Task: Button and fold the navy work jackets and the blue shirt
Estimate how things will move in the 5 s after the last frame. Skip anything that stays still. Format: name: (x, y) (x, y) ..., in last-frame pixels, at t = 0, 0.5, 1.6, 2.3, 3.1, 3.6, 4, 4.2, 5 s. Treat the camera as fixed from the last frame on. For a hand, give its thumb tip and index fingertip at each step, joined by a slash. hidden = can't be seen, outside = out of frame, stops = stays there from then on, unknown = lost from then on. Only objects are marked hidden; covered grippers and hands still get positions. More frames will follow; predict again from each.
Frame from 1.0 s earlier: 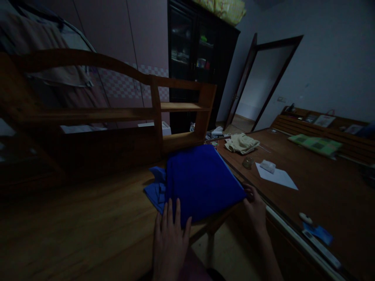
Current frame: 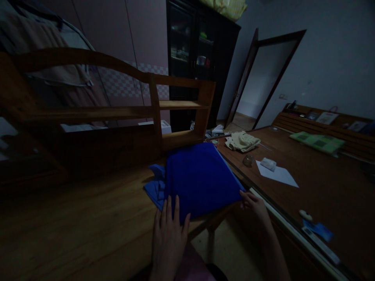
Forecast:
right hand: (242, 193)/(240, 199) (244, 197)/(242, 205) (245, 190)/(246, 193) (237, 187)/(237, 189) (240, 193)/(239, 192) (241, 196)/(239, 196) (241, 197)/(238, 195) (241, 197)/(239, 195) (259, 181)/(255, 187)

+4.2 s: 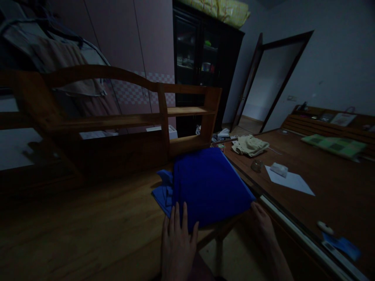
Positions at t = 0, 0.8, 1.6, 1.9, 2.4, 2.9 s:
left hand: (195, 224)/(188, 205) (194, 222)/(187, 203) (185, 215)/(184, 201) unknown
right hand: (252, 205)/(249, 203) (271, 190)/(267, 195) (184, 155)/(184, 157) (181, 158)/(183, 158) (180, 159)/(184, 161) (185, 158)/(185, 157)

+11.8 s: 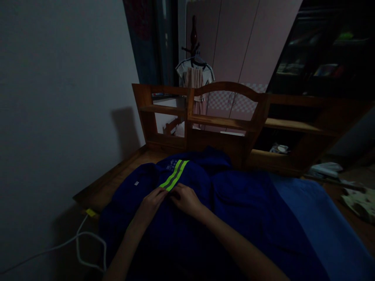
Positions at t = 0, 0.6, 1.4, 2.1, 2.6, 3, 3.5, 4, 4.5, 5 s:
left hand: (165, 197)/(170, 193) (167, 195)/(172, 191) (171, 194)/(172, 196) (168, 195)/(173, 193) (169, 193)/(173, 192) (168, 193)/(171, 192) (171, 192)/(173, 191) (178, 194)/(182, 190) (193, 210)/(199, 207) (193, 207)/(196, 205)
right hand: (172, 197)/(171, 194) (173, 196)/(171, 192) (177, 195)/(173, 194) (175, 195)/(173, 192) (176, 192)/(175, 191) (176, 192)/(175, 192) (178, 190)/(176, 190) (198, 169)/(195, 172) (204, 216)/(201, 208) (204, 217)/(199, 208)

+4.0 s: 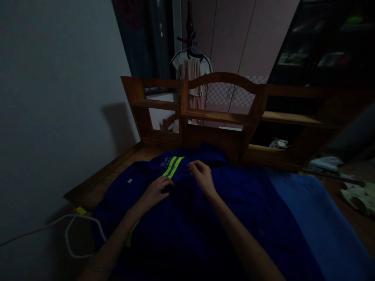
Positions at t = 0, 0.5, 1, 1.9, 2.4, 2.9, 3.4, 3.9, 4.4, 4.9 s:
left hand: (171, 191)/(175, 187) (185, 207)/(192, 204) (185, 205)/(189, 202) (184, 206)/(189, 203) (182, 209)/(187, 205) (183, 208)/(188, 205) (184, 210)/(188, 209) (184, 209)/(193, 206) (186, 208)/(192, 204) (186, 204)/(192, 201)
right hand: (190, 166)/(187, 168) (196, 214)/(193, 205) (197, 214)/(192, 206) (197, 215)/(190, 207) (197, 215)/(191, 206) (197, 214)/(191, 206) (198, 214)/(192, 207) (201, 212)/(203, 203) (202, 213)/(203, 199) (202, 213)/(201, 200)

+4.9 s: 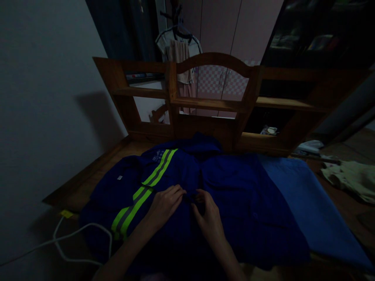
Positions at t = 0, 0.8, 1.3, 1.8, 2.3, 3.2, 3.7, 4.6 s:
left hand: (181, 197)/(187, 193) (200, 208)/(209, 203) (206, 210)/(218, 204) (215, 211)/(218, 210) (216, 209)/(222, 206) (214, 208)/(218, 208) (213, 207)/(216, 207) (215, 211)/(222, 207)
right hand: (197, 204)/(196, 192) (222, 199)/(218, 197) (225, 197)/(220, 197) (236, 194)/(231, 193) stops

